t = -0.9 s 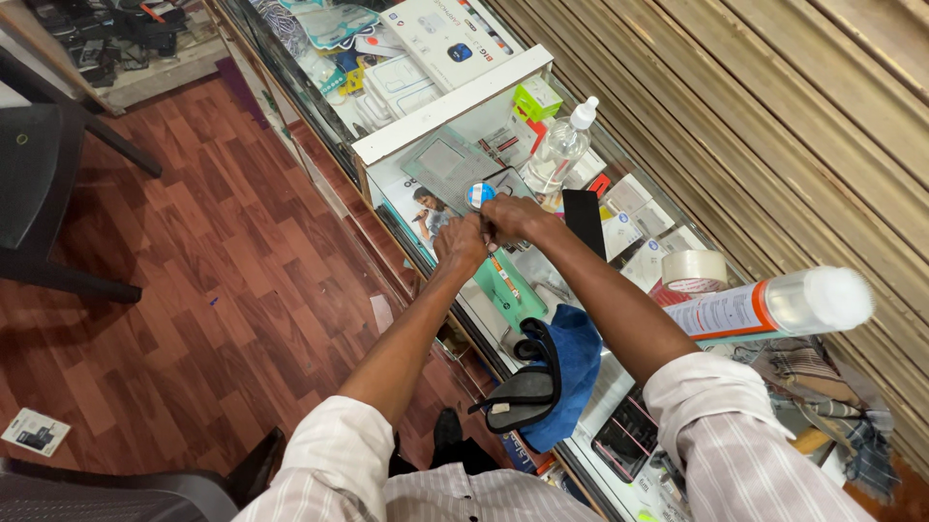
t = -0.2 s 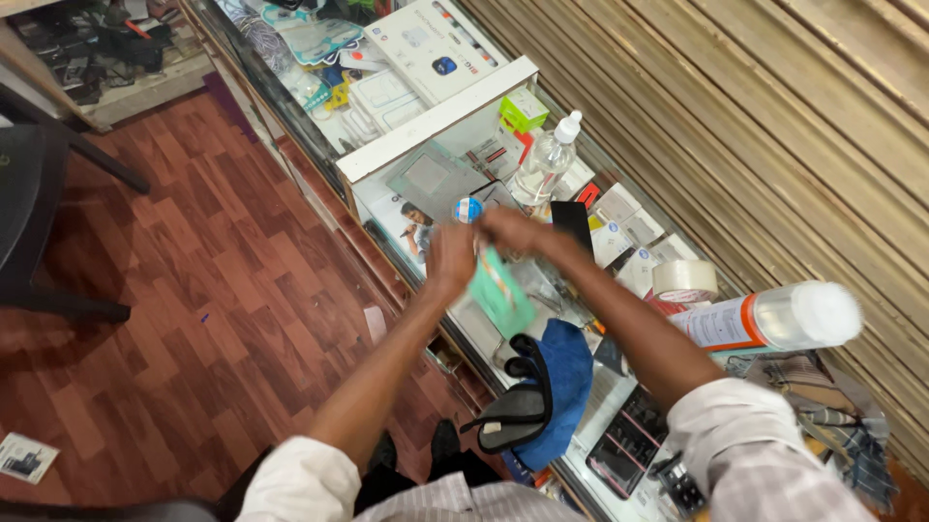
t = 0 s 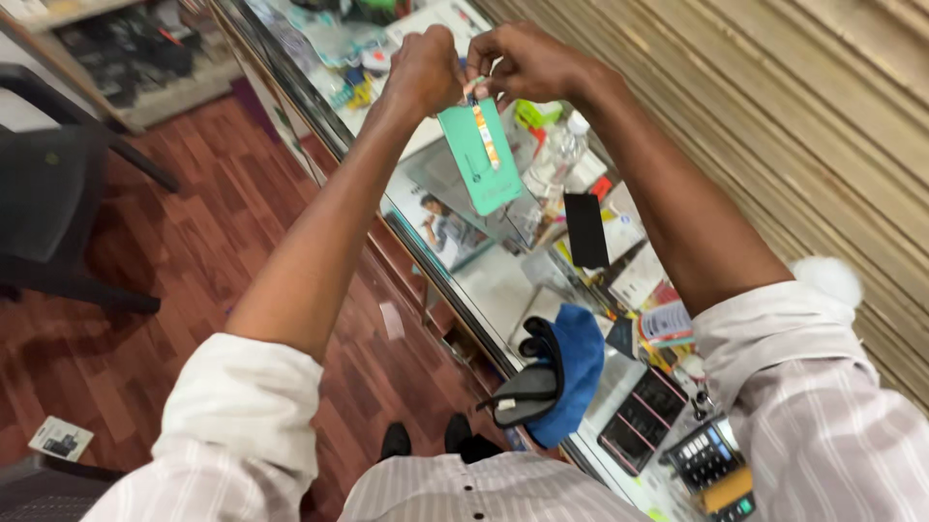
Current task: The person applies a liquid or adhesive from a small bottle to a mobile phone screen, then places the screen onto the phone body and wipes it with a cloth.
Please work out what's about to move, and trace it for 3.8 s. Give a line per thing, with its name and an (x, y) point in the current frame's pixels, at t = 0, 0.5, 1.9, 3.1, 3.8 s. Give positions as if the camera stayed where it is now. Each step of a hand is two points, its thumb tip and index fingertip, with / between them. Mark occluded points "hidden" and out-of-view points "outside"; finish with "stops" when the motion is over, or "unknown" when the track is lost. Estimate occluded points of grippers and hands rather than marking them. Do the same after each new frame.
phone screen with green backing film: (480, 154) (445, 173) (488, 224) (457, 217) (460, 219)
left hand: (464, 82)/(448, 68) (443, 141)/(462, 157) (471, 197)/(486, 192) (452, 189)/(457, 189) (454, 194)/(459, 194)
right hand: (491, 93)/(485, 83) (467, 214)/(464, 208) (506, 239)/(506, 236) (474, 226)/(464, 231) (669, 307)/(699, 298)

